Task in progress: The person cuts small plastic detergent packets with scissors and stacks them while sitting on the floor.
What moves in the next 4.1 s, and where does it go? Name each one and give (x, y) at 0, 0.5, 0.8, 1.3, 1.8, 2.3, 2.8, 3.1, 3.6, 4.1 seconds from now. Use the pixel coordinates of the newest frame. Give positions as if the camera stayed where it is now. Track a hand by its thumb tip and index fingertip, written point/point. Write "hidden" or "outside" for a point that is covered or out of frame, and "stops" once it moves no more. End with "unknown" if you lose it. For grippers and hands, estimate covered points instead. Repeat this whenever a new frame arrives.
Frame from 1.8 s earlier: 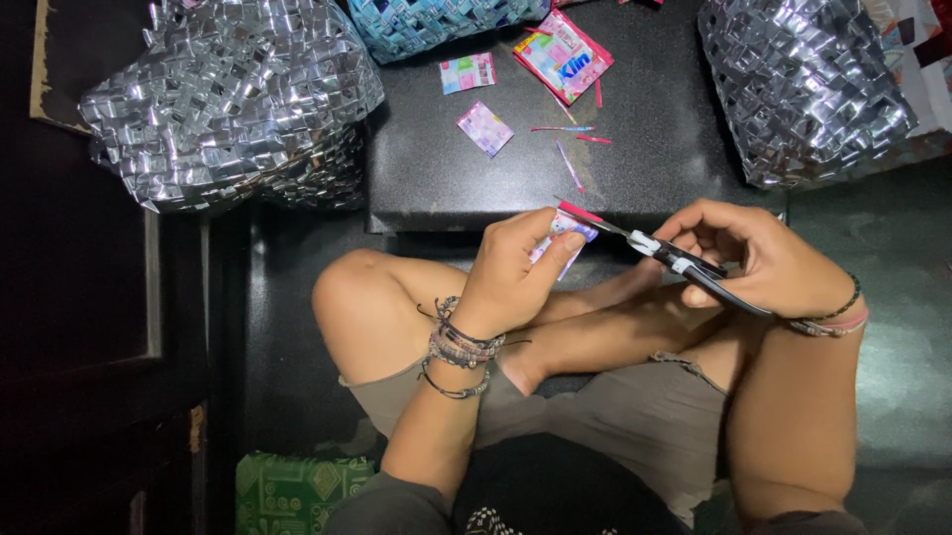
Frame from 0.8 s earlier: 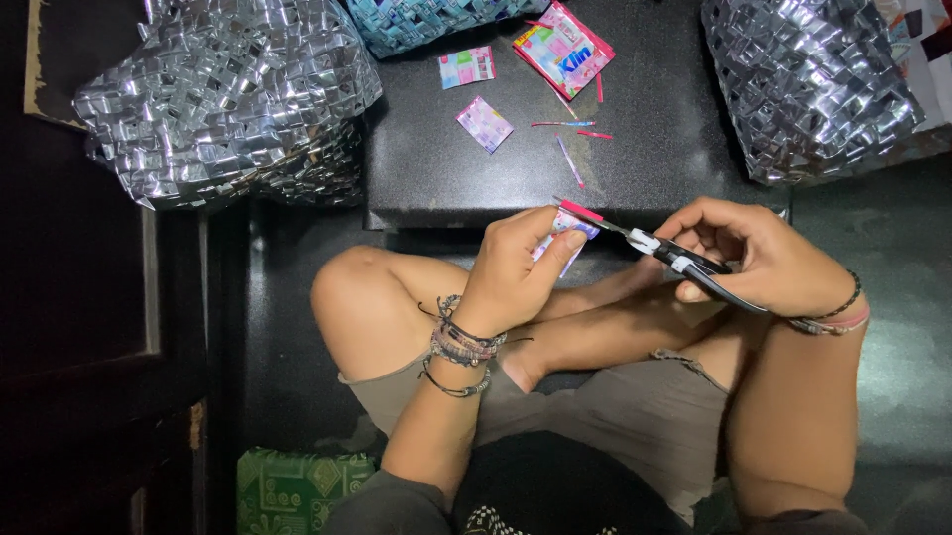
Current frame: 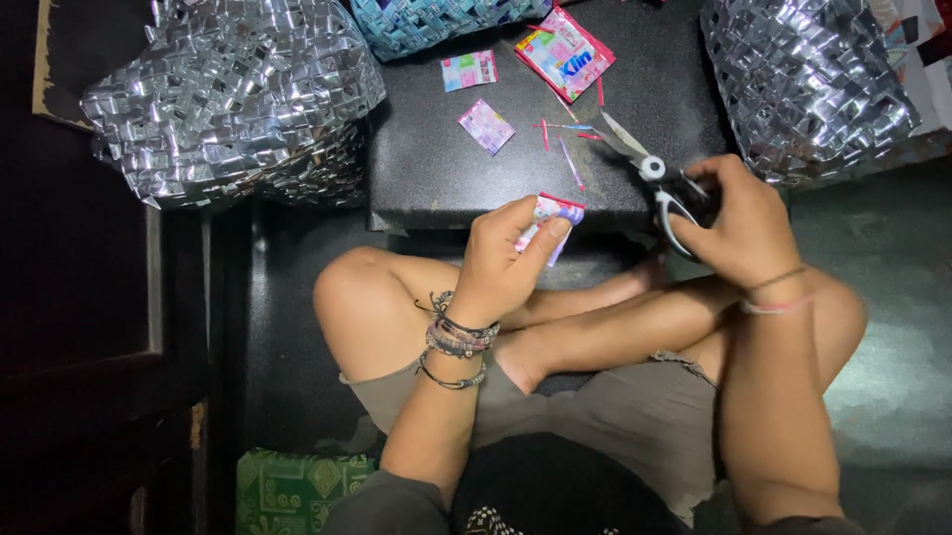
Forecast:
black and white scissors: (654, 172) (616, 162) stops
small cut Klin packet piece: (550, 227) (579, 234) (586, 243) (625, 209) (604, 208) (566, 208) (468, 68) (453, 50) stops
left hand: (562, 226)/(559, 229) (560, 215)/(595, 237) (573, 222)/(601, 244) (535, 209)/(531, 183) (582, 225)/(582, 224) (528, 206)/(531, 206) (416, 106)/(414, 97) (417, 109)/(418, 108) (423, 114)/(425, 117) (427, 115)/(429, 119)
right hand: (670, 226)/(692, 178) (617, 210)/(579, 210) (612, 216)/(581, 206) (638, 205)/(655, 200) (633, 215)/(650, 206) (580, 195)/(583, 214) (494, 73)/(494, 52) (477, 47)/(483, 37) (476, 72)/(486, 55) (478, 140)/(484, 115)

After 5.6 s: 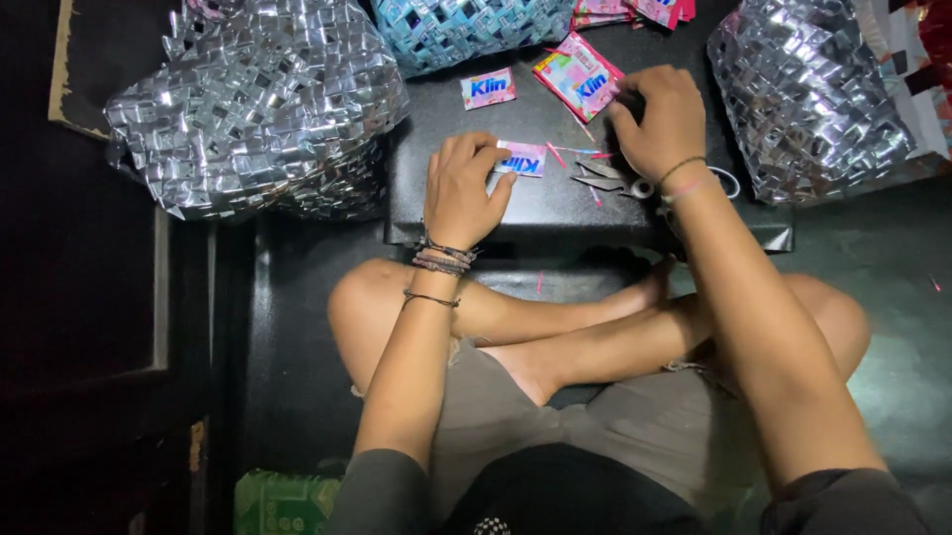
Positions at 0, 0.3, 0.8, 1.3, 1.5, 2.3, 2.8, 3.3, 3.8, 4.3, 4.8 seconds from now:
small cut Klin packet piece: (519, 159) (516, 158) (516, 158) (516, 158) (516, 158) (516, 158) (516, 158) (517, 164) (507, 162) (566, 177) (551, 168)
pink Klin detergent packet: (579, 76) (577, 76) (584, 75) (579, 77) (580, 78) (585, 83) (584, 89) (630, 109) (631, 164) (672, 167) (643, 171)
left hand: (510, 177)/(508, 158) (493, 168)/(491, 138) (483, 161)/(481, 143) (486, 160)/(483, 149) (486, 160)/(483, 151) (491, 162)/(485, 151) (491, 163)/(486, 152) (519, 176)/(481, 123) (508, 168)/(499, 158) (556, 186)/(549, 150) (581, 198)/(538, 140)
right hand: (617, 107)/(621, 94) (585, 104)/(620, 68) (603, 100)/(630, 72) (599, 101)/(621, 86) (600, 103)/(616, 75) (624, 94)/(621, 76) (596, 110)/(616, 114) (635, 123)/(638, 108) (661, 165)/(675, 156) (690, 161)/(692, 161) (663, 165)/(669, 164)

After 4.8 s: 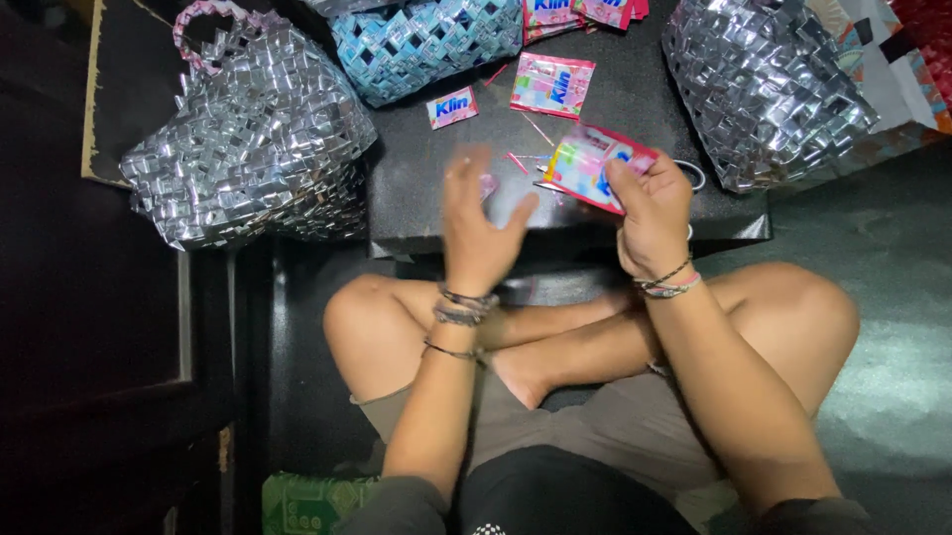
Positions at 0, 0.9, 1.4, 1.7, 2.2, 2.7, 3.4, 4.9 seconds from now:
black and white scissors: (573, 187) (573, 187) (573, 187) (615, 192) (615, 192) (624, 224) (627, 220) (619, 223)
pink Klin detergent packet: (598, 168) (548, 193) (565, 182) (546, 194) (535, 189) (520, 187) (536, 194) (532, 204)
left hand: (536, 199)/(490, 150) (540, 206)/(535, 213) (562, 206)/(552, 199) (548, 204)/(543, 207) (530, 193)/(526, 190) (509, 193)/(510, 184) (527, 204)/(528, 195) (522, 199)/(525, 191)
right hand: (617, 160)/(626, 159) (568, 202)/(583, 180) (609, 179)/(612, 177) (650, 211)/(645, 171) (650, 243)/(655, 188) (643, 287)/(628, 226) (642, 280)/(630, 223) (635, 279)/(624, 230)

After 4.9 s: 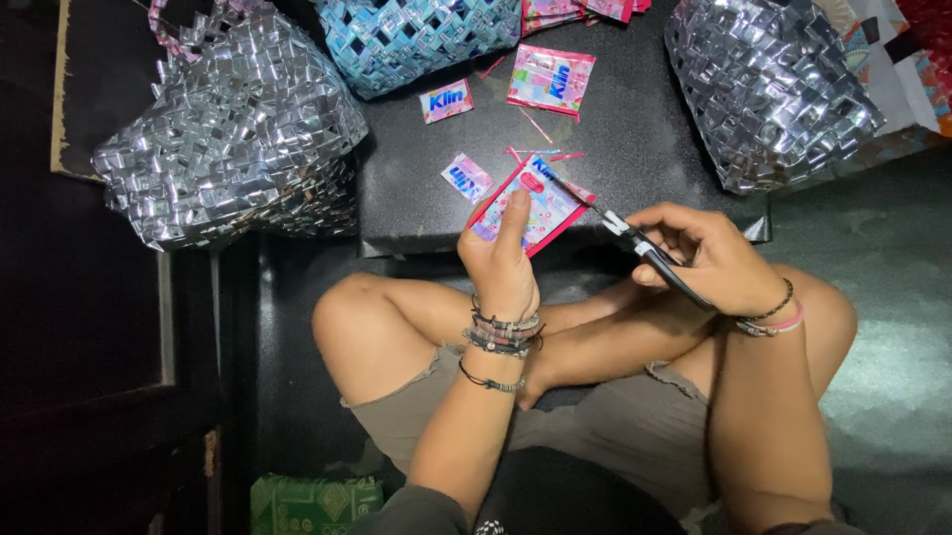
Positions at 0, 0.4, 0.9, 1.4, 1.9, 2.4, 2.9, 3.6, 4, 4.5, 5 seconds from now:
black and white scissors: (620, 226) (621, 225) (622, 224) (621, 223) (621, 222) (628, 174) (620, 175) (616, 178) (623, 178) (623, 223) (620, 225)
pink Klin detergent packet: (530, 207) (530, 204) (537, 207) (542, 212) (546, 213) (521, 194) (577, 202) (532, 193) (527, 198) (519, 196) (524, 202)
left hand: (519, 201)/(522, 193) (519, 200)/(520, 187) (530, 203)/(528, 190) (538, 203)/(538, 194) (543, 198)/(534, 195) (502, 187)/(503, 178) (542, 199)/(550, 177) (528, 200)/(526, 193) (540, 194)/(528, 194) (521, 202)/(518, 197) (528, 207)/(527, 208)
right hand: (636, 283)/(624, 232) (635, 282)/(625, 232) (637, 283)/(628, 232) (638, 281)/(628, 229) (631, 276)/(625, 229) (638, 232)/(667, 181) (607, 225)/(614, 196) (632, 210)/(639, 175) (647, 232)/(664, 178) (647, 286)/(635, 222) (640, 284)/(632, 227)

